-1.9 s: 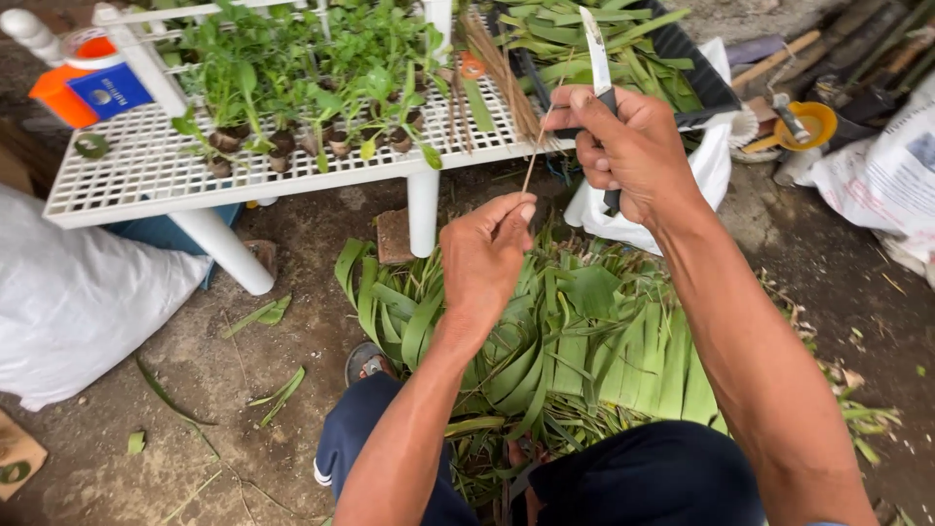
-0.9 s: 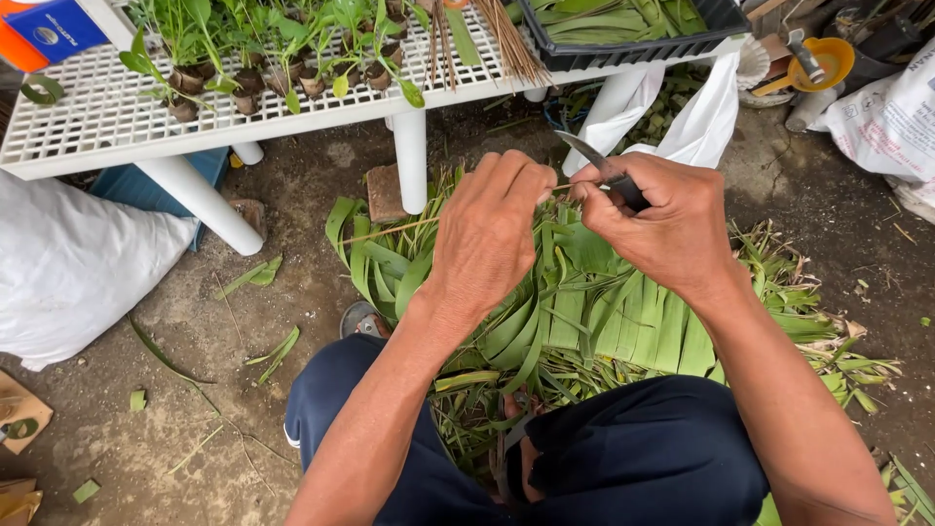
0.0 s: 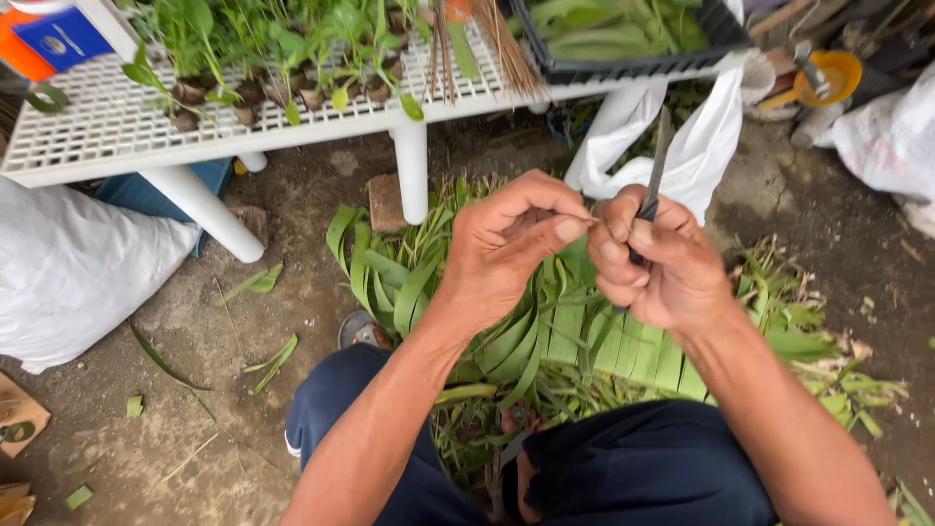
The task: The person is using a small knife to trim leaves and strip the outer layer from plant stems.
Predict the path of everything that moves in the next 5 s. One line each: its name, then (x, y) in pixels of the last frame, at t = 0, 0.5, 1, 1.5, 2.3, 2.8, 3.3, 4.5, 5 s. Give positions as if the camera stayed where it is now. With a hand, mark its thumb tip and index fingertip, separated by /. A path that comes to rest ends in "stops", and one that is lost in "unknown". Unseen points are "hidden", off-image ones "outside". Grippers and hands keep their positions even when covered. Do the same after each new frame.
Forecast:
small black-handled knife: (650, 197) (613, 193) (608, 210) (606, 214) (606, 220) (604, 225) (602, 230) (594, 239) (619, 230)
thin brown plant stem: (592, 221) (589, 198) (597, 216) (594, 217) (590, 221) (586, 225) (585, 231) (586, 237) (587, 227)
left hand: (579, 219)/(589, 214) (576, 200)/(586, 194) (588, 215)/(600, 215) (592, 210)/(605, 215) (592, 214)/(605, 222) (582, 217)/(598, 222) (581, 221)/(588, 235) (578, 228)/(584, 246) (573, 220)/(584, 223)
right hand: (634, 230)/(617, 232) (631, 228)/(611, 208) (630, 242)/(615, 216) (624, 240)/(612, 216) (626, 243)/(616, 222) (615, 243)/(610, 210) (612, 249)/(608, 227) (602, 249)/(603, 228) (611, 251)/(607, 239)

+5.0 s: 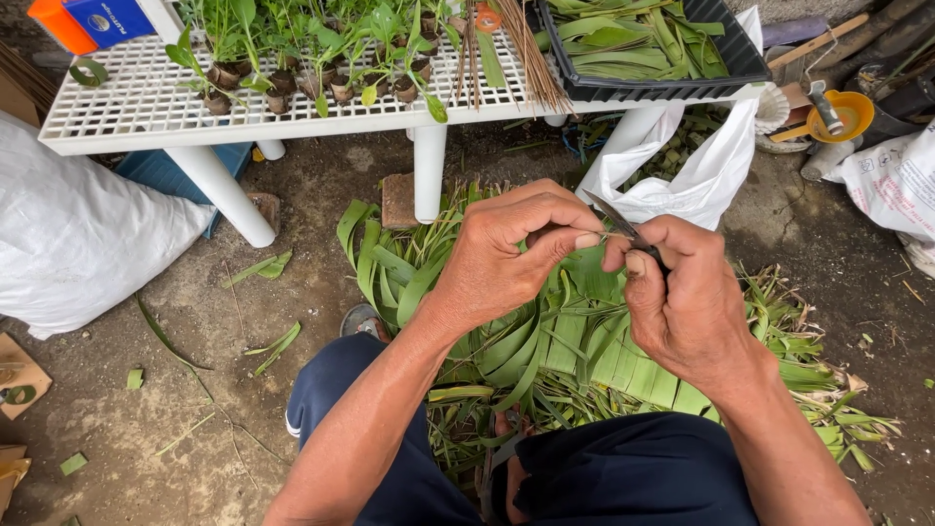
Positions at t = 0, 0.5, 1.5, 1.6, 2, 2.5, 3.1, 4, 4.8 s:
small black-handled knife: (636, 240) (634, 235) (623, 222) (601, 232) (576, 250) (584, 241) (572, 227) (555, 56) (478, 72)
thin brown plant stem: (606, 234) (598, 232) (513, 241) (508, 239) (478, 197) (465, 179) (475, 163) hidden hidden
left hand: (595, 225)/(605, 228) (593, 239)/(602, 223) (508, 168)/(503, 155) (481, 154)/(472, 145) (431, 136)/(423, 125) (421, 124)/(413, 111) (444, 121)/(437, 101) (356, 86)/(361, 75) (368, 81)/(375, 67)
right hand: (626, 259)/(623, 248) (626, 250)/(620, 258) (592, 232)/(594, 213) (563, 247)/(557, 228) (533, 284)/(530, 268) (546, 272)/(543, 272) (542, 259)/(539, 250) (569, 101)/(567, 99) (480, 95)/(490, 107)

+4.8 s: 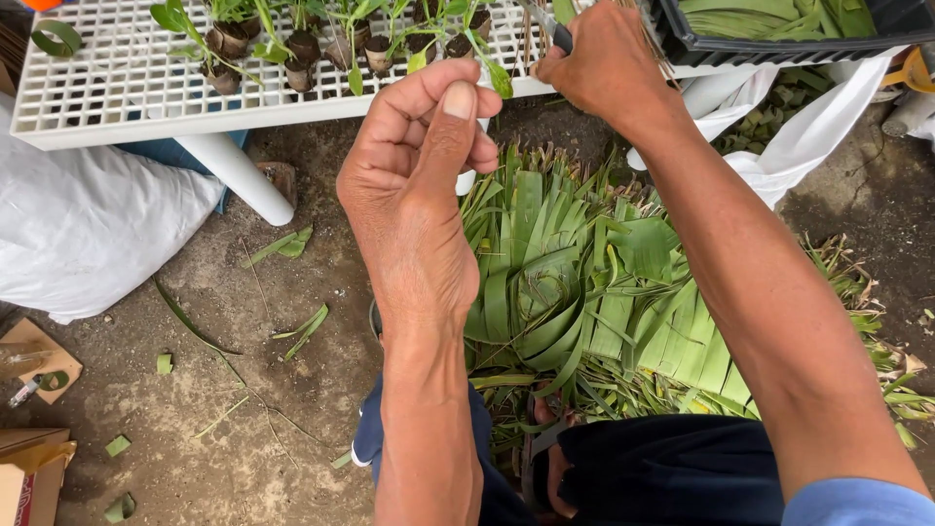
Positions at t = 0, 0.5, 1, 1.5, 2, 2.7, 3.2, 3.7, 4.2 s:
small black-handled knife: (555, 32) (550, 28) (628, 86) (763, 219) (819, 298) (842, 274) (904, 313) (819, 310) (784, 283)
long thin brown plant stem: hidden hidden (575, 46) (630, 126) (603, 205) (628, 197) (691, 250) (550, 276) (500, 299)
left hand: (462, 101)/(467, 72) (457, 103)/(466, 76) (447, 117)/(457, 85) (538, 195)/(487, 108) (515, 163)/(521, 147) (501, 142)/(497, 96) (451, 160)/(327, 117) (710, 297)/(742, 291) (693, 278)/(711, 280)
right hand: (554, 62)/(570, 82) (541, 67)/(567, 59) (583, 71)/(587, 82) (709, 238)/(695, 250) (774, 327)/(758, 302) (787, 288)/(777, 282) (834, 301)/(832, 296) (768, 290)/(773, 290) (756, 270)/(760, 269)

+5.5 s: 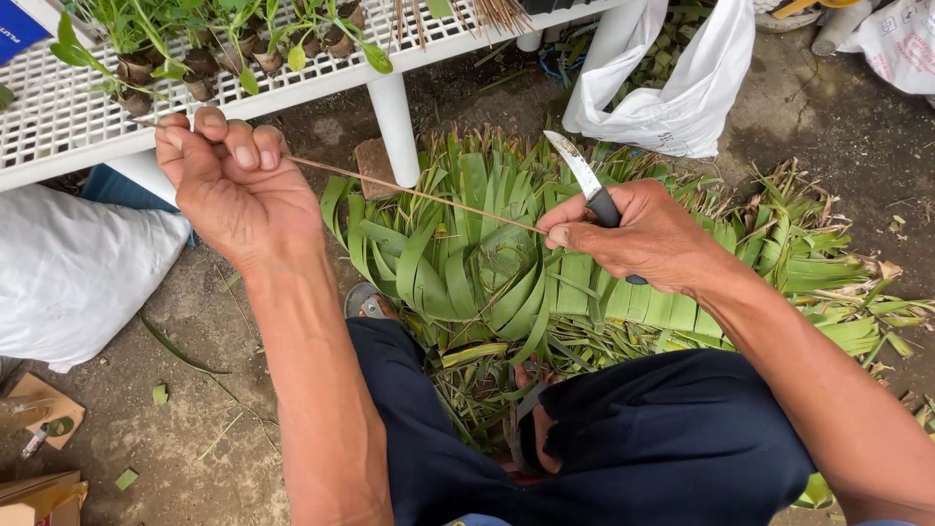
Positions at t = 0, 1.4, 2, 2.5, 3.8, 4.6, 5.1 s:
small black-handled knife: (596, 196) (596, 138) (630, 139) (602, 168) (592, 186) (627, 153) (592, 142)
long thin brown plant stem: (387, 186) (407, 259) (569, 170) (377, 163) (383, 185) (547, 181) (374, 149)
left hand: (181, 124)/(181, 131) (533, 171)/(548, 175) (554, 167)/(567, 172) (199, 107)/(174, 104) (523, 187)/(543, 180) (524, 179)/(531, 186) (499, 168)/(515, 150)
right hand: (561, 235)/(542, 228) (584, 144)/(583, 147) (585, 172)/(578, 173) (573, 195)/(551, 196) (576, 173)/(580, 176) (582, 191)/(569, 188) (600, 181)/(569, 160)

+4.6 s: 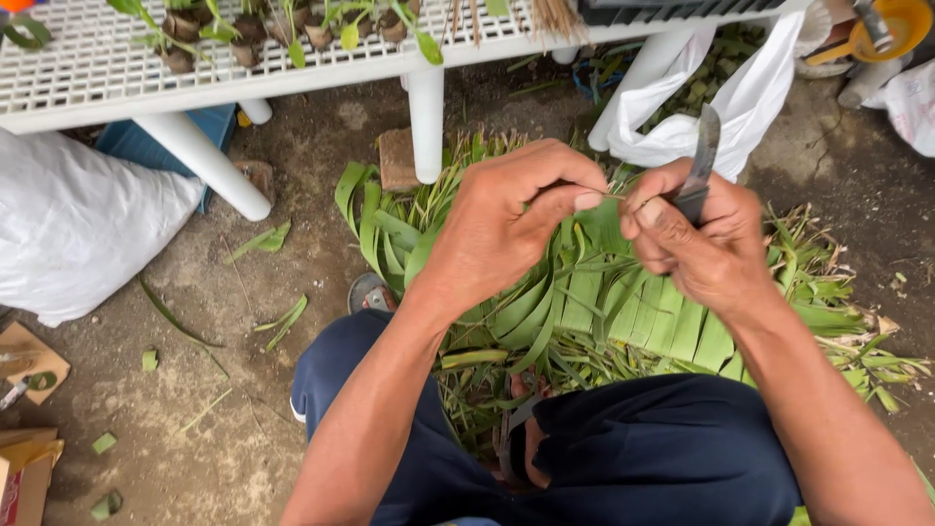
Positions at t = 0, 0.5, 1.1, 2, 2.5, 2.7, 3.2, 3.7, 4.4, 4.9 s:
small black-handled knife: (697, 178) (669, 163) (652, 181) (651, 190) (647, 192) (646, 194) (643, 230) (647, 219) (648, 211) (640, 220)
long thin brown plant stem: (614, 196) (449, 141) (464, 135) (468, 151) (468, 149) (466, 149) (479, 127) (483, 138) stops
left hand: (597, 191)/(601, 199) (579, 177)/(597, 161) (608, 190)/(619, 188) (620, 188)/(633, 189) (624, 187)/(635, 187) (621, 188)/(632, 187) (622, 208)/(638, 212) (624, 209)/(630, 211) stops
right hand: (643, 210)/(630, 206) (676, 203)/(637, 178) (666, 215)/(634, 201) (665, 229)/(620, 222) (655, 225)/(643, 199) (652, 223)/(639, 200) (643, 242)/(642, 207) (660, 244)/(642, 216) (662, 232)/(651, 216) (653, 235)/(636, 218)

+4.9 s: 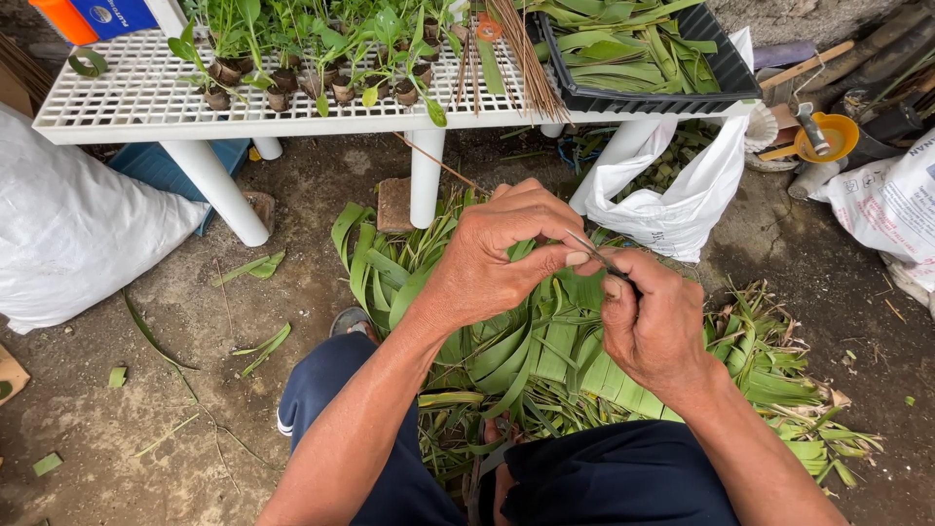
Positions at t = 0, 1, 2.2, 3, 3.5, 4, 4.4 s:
small black-handled knife: (605, 263) (611, 275) (598, 268) (623, 264) (603, 254) (628, 252) (603, 256)
long thin brown plant stem: (479, 188) (488, 192) (481, 192) (465, 198) (472, 219) (606, 249) (611, 258)
right hand: (614, 275)/(602, 262) (613, 281)/(603, 269) (609, 280)/(612, 268) (624, 275)/(632, 252) (608, 266)/(616, 240) (629, 268)/(643, 239) (618, 265)/(631, 236)

